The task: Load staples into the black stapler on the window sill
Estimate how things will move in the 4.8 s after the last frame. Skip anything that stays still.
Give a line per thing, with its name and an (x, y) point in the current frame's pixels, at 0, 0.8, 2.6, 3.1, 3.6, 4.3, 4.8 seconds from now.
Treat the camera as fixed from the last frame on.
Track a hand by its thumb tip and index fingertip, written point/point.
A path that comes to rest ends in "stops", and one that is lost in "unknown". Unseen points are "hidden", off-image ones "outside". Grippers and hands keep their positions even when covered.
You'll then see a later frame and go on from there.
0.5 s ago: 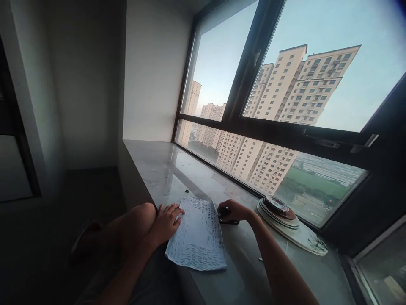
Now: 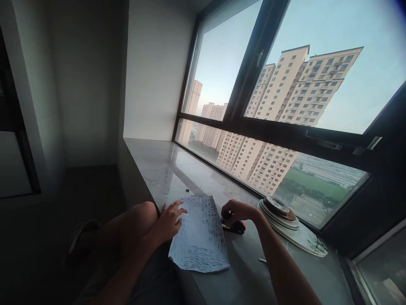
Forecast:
black stapler: (233, 223) (228, 223) (220, 221) (214, 215) (224, 215) (202, 200) (192, 210)
handwritten paper sheets: (200, 235) (203, 245) (196, 243) stops
left hand: (180, 219)/(188, 214) (226, 241)/(222, 212) (206, 237)/(207, 217) (204, 234)/(207, 224) (204, 233)/(208, 226) (196, 213)/(197, 219) (179, 216)/(181, 204)
right hand: (227, 226)/(225, 221) (216, 204)/(219, 212) (210, 208)/(209, 207) (209, 197)/(208, 206) (220, 219)/(226, 215) (200, 201)/(206, 203) (200, 205)/(195, 202)

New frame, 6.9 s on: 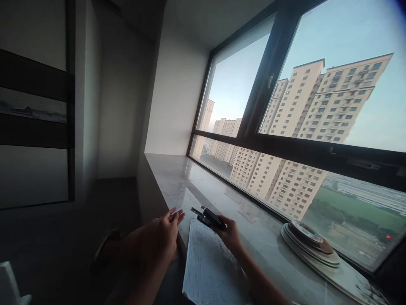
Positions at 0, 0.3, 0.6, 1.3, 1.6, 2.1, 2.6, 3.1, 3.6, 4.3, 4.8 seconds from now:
small strip of staples: (203, 207) (203, 207) (203, 207) (202, 205) (201, 204) (176, 206) (186, 212) (187, 217) (189, 221) hidden hidden
left hand: (180, 214)/(181, 210) (201, 221)/(199, 221) (208, 227)/(206, 223) unknown
right hand: (212, 226)/(211, 220) (211, 226)/(212, 215) (205, 233)/(200, 228) (232, 223)/(227, 223) (228, 218)/(224, 212) (211, 230)/(208, 219) (211, 230)/(208, 219) (211, 232)/(208, 222) (211, 233)/(208, 222) (211, 232)/(209, 221) (212, 238)/(208, 223)

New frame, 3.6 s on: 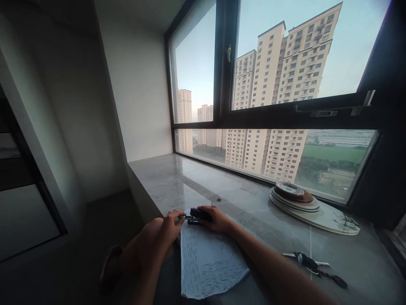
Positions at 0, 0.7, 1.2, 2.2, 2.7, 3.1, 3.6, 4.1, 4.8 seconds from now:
black stapler: (199, 217) (200, 216) (199, 217) (218, 215) (215, 213) (237, 202) (243, 213) (228, 213) (233, 215)
handwritten paper sheets: (210, 256) (210, 256) (210, 256) (210, 256) (229, 249) (225, 245) (224, 243) (219, 246) (215, 246)
left hand: (184, 218)/(187, 215) (184, 222)/(188, 213) (188, 221)/(190, 211) (188, 226)/(196, 218) (195, 235)/(210, 230) (203, 241)/(206, 233) (202, 237)/(205, 231) stops

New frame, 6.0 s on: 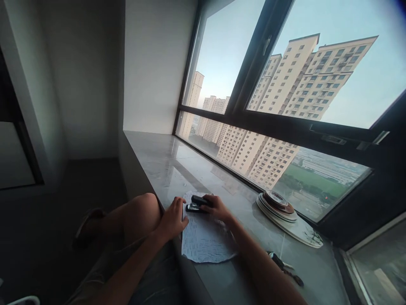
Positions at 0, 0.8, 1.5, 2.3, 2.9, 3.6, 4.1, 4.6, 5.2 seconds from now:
left hand: (185, 216)/(189, 204) (183, 212)/(183, 195) (164, 198)/(164, 192) (191, 205)/(185, 200) (182, 201)/(179, 202) (182, 188)/(186, 187) (177, 182)/(179, 185) (175, 190)/(176, 188) (186, 200)/(188, 198)
right hand: (203, 205)/(203, 202) (201, 213)/(197, 200) (200, 203)/(201, 200) (191, 210)/(185, 204) (220, 195)/(218, 196) (214, 190)/(213, 184) (214, 194)/(208, 192) (200, 205)/(203, 205) (201, 206)/(204, 205)

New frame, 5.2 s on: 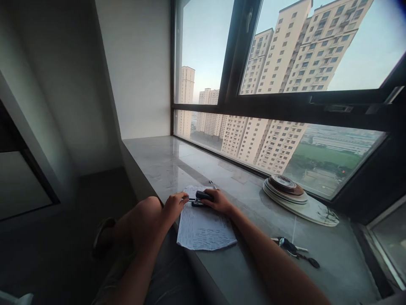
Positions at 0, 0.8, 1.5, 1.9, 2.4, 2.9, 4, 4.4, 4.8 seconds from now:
black stapler: (203, 199) (203, 198) (203, 198) (203, 197) (203, 198) (203, 198) (199, 199) (194, 199) (195, 198)
left hand: (187, 199)/(190, 196) (189, 199)/(192, 197) (187, 196)/(190, 195) (189, 199)/(192, 197) (190, 198)/(192, 197) (188, 201)/(190, 197) (186, 203)/(187, 191) (183, 200)/(183, 192) (176, 195)/(177, 195)
right hand: (202, 202)/(206, 201) (202, 201)/(205, 200) (202, 201)/(205, 200) (202, 201)/(205, 200) (202, 201)/(205, 200) (202, 201)/(205, 200) (199, 201)/(203, 200) (194, 202)/(197, 200) (218, 183)/(219, 185)

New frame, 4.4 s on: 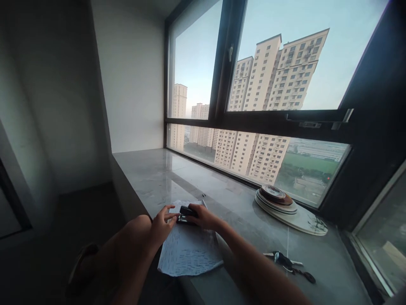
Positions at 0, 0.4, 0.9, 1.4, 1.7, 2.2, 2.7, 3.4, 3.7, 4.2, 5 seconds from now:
left hand: (176, 216)/(176, 207) (169, 211)/(170, 211) (164, 212)/(167, 213) (156, 210)/(161, 211) (160, 210)/(164, 212) (180, 218)/(182, 207) (185, 221)/(186, 209) (185, 224)/(183, 210) (183, 212)/(176, 203) (168, 208)/(168, 206) (184, 214)/(178, 216)
right hand: (187, 219)/(191, 216) (212, 196)/(213, 199) (203, 201)/(200, 195) (187, 200)/(185, 194) (187, 199)/(184, 193) (199, 203)/(194, 195) (199, 226)/(193, 215) (206, 215)/(197, 209) (195, 223)/(191, 216) (184, 222)/(171, 220) (184, 222)/(178, 217)

